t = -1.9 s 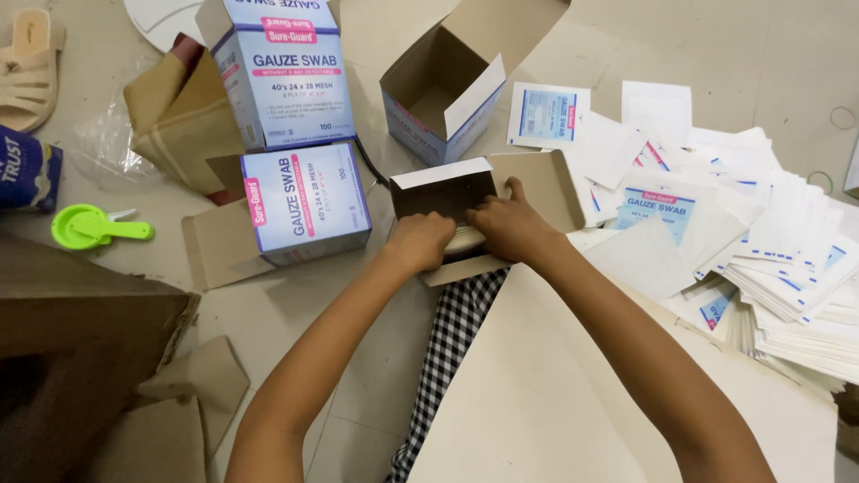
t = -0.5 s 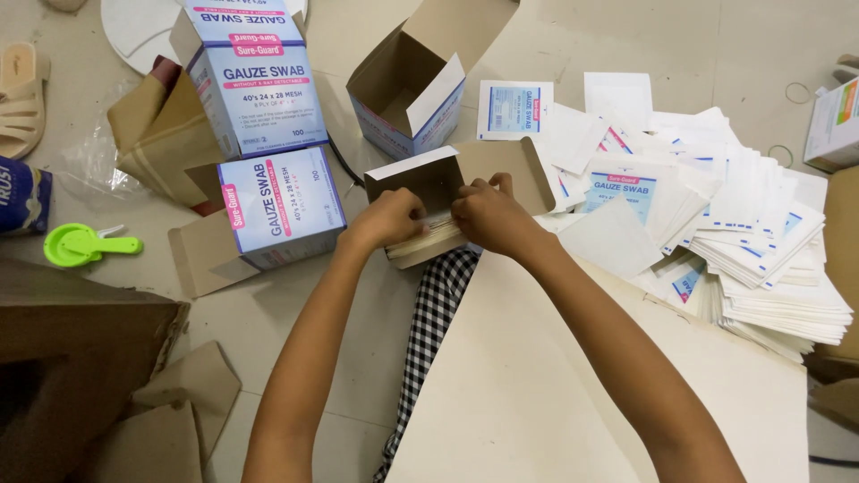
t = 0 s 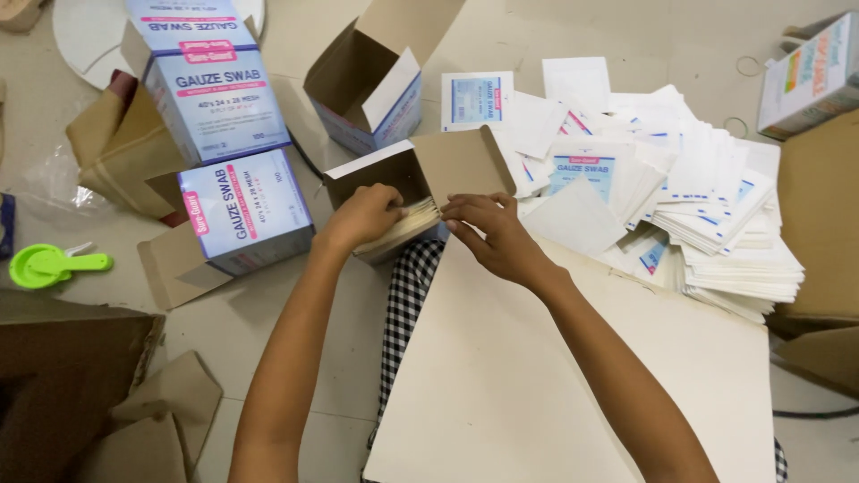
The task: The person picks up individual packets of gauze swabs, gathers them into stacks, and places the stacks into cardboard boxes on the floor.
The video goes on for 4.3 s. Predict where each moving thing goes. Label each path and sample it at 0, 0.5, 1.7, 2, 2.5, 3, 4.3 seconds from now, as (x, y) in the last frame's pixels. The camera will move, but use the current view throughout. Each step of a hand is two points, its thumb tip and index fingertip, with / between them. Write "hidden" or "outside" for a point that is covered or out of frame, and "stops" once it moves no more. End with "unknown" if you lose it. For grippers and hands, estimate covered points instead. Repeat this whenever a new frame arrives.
gauze swab packet: (574, 219) (583, 219) (641, 232) (614, 287) (617, 296) (601, 296) (637, 355)
left hand: (404, 216)/(401, 207) (551, 276)/(552, 262) (589, 229)/(587, 214) (544, 240)/(580, 239) (574, 299)/(586, 259) (559, 312)/(565, 274) (572, 368)/(574, 371)
right hand: (451, 227)/(444, 221) (599, 241)/(617, 224) (670, 260)/(680, 247) (671, 299)/(674, 299) (677, 332)/(688, 300) (631, 332)/(650, 304) (655, 333)/(649, 307)

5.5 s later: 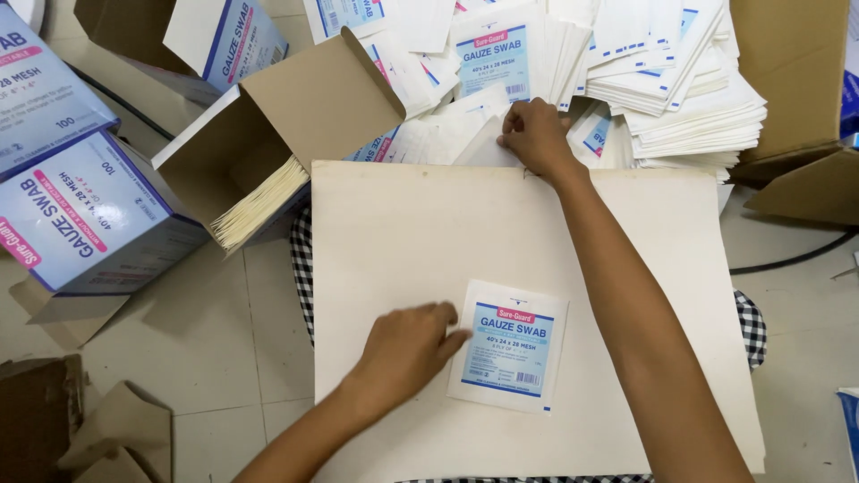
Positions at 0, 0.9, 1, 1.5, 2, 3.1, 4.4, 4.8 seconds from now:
gauze swab packet: (491, 142) (535, 94) (556, 48) (541, 159) (556, 161) (556, 181) (509, 337) (509, 337)
gauze swab packet: hidden (516, 126) (516, 126) (516, 126) (516, 126) (516, 126) (511, 122) (538, 77)
left hand: (466, 338)/(443, 334) (466, 160)/(469, 146) (455, 155)/(465, 142) (457, 170)/(473, 139) (487, 189)/(473, 153) (495, 206)/(492, 188) (491, 205)/(478, 205) (485, 204)/(479, 191)
right hand: (500, 147)/(510, 139) (598, 84)/(603, 85) (615, 85)/(620, 88) (624, 157)/(638, 148) (582, 203)/(595, 170) (585, 221)/(605, 182) (530, 147)/(566, 130) (580, 99)/(591, 96)

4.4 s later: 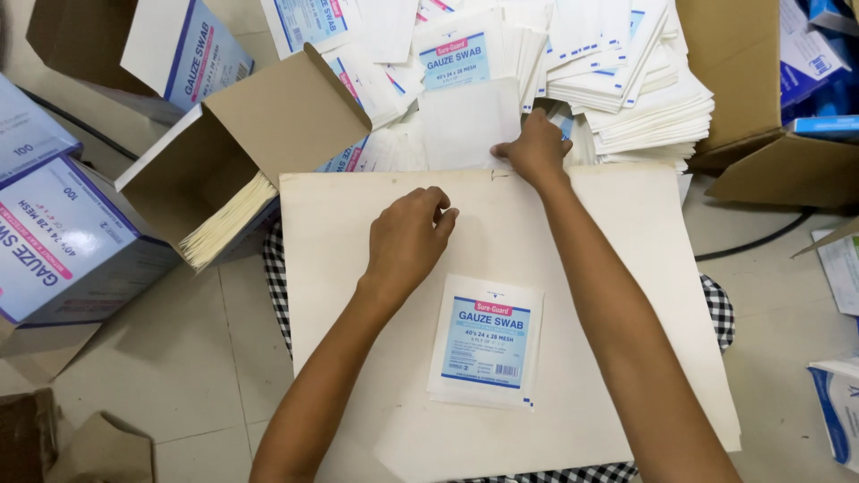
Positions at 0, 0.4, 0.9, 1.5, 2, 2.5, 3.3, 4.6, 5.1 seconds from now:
open gauze swab cardboard box: (205, 184) (205, 184) (205, 184) (195, 184) (203, 174) (151, 201) (242, 256) (220, 271) (220, 271)
stack of gauze swab packets: (227, 220) (227, 220) (227, 220) (227, 220) (222, 204) (189, 255) (261, 294) (242, 311) (242, 311)
gauze swab packet: (470, 126) (489, 82) (508, 223) (549, 222) (568, 227) (581, 221) (567, 226) (577, 234) (588, 255)
left hand: (452, 212)/(440, 212) (446, 210)/(440, 198) (463, 260)/(459, 243) (227, 267)/(182, 227) (215, 245)/(199, 224) (172, 296)/(151, 281) (239, 359)/(215, 296) (251, 399)/(176, 316) (369, 457)/(341, 439)
right hand: (493, 149)/(526, 131) (534, 101)/(544, 97) (571, 206)/(582, 165) (594, 245)/(604, 222) (610, 249)/(622, 229) (622, 246)/(636, 225) (610, 247)/(622, 229) (622, 255)/(635, 237) (643, 277)/(660, 252)

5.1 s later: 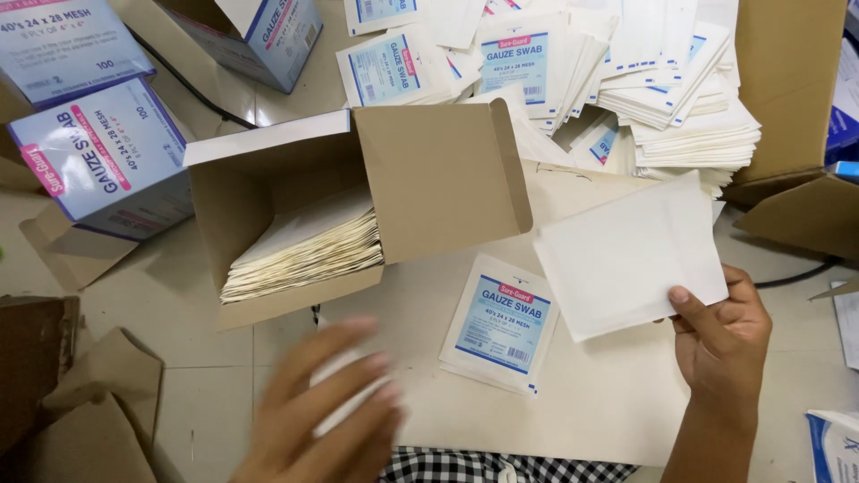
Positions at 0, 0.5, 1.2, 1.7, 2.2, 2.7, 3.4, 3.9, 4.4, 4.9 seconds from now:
gauze swab packet: (631, 256) (624, 310) (581, 312) (523, 325) (522, 318) (537, 322) stops
gauze swab packet: hidden hidden hidden hidden hidden hidden (658, 71) (643, 84) (674, 106) (732, 131)
left hand: (408, 406)/(393, 381) (560, 377)/(580, 345) (495, 348)/(489, 320) (450, 356)/(440, 330) (455, 342)/(443, 327) (487, 346)/(487, 307) (480, 340)/(474, 306) (472, 342)/(466, 309) (482, 332)/(475, 298) (495, 329)/(487, 295)
right hand: (679, 288)/(698, 267) (653, 341)/(699, 289) (595, 356)/(615, 317) (530, 367)/(553, 343) (548, 343)/(559, 325) (649, 130)/(659, 130) (632, 93)/(666, 109) (650, 126)/(655, 139) (714, 142)/(714, 140) (769, 185)/(773, 187)

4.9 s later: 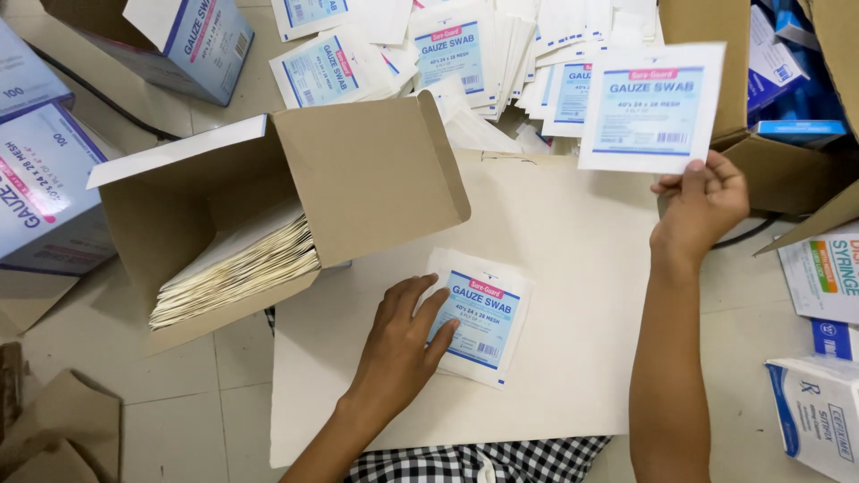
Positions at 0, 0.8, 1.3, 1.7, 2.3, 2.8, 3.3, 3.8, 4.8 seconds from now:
gauze swab packet: (650, 109) (524, 281) (526, 292) (512, 296) (468, 309) (474, 334) (474, 334) (474, 334) hidden
gauze swab packet: (574, 94) (574, 94) (574, 94) (574, 94) (574, 94) (593, 99) (598, 136) (507, 270) (494, 298)
left hand: (453, 324)/(443, 291) (468, 311)/(465, 272) (461, 326)/(456, 290) (446, 323)/(444, 297) (411, 330)/(405, 327) (486, 301)/(485, 288) (476, 286)/(473, 266) (463, 286)/(468, 273) (452, 309)/(442, 283)
right hand: (703, 155)/(707, 157) (591, 337)/(586, 317) (579, 344)/(590, 326) (562, 342)/(571, 324) (506, 346)/(518, 328) (631, 132)/(640, 142) (631, 174)/(630, 168) (558, 322)/(557, 297) (536, 341)/(547, 320)

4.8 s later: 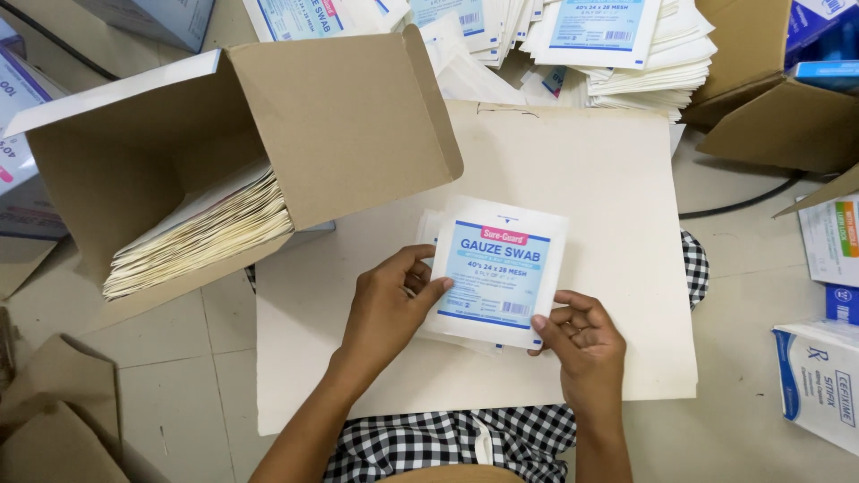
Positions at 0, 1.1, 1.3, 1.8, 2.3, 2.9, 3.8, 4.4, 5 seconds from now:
gauze swab packet: (494, 272) (481, 285) (481, 285) (481, 285) (481, 285) (481, 285) hidden hidden hidden
gauze swab packet: (597, 23) (601, 20) (604, 14) (625, 16) (668, 29) (611, 174) (466, 283) (478, 290) (478, 290)
gauze swab packet: hidden hidden hidden hidden (601, 33) (601, 33) (601, 33) (601, 33) (611, 47)
left hand: (449, 284)/(439, 256) (559, 91)/(550, 78) (561, 62)/(550, 68) (571, 45)/(550, 52) (580, 60)/(575, 57) (543, 184)/(527, 181) (422, 289)/(409, 279) (457, 271)/(468, 249) (551, 148)/(538, 110)
right hand: (538, 317)/(551, 294) (625, 50)/(657, 41) (623, 47)/(653, 35) (653, 52)/(659, 52) (669, 69)/(676, 65) (639, 207)/(646, 193) (510, 290)/(530, 267) (603, 123)/(623, 118) (623, 86)/(625, 86)

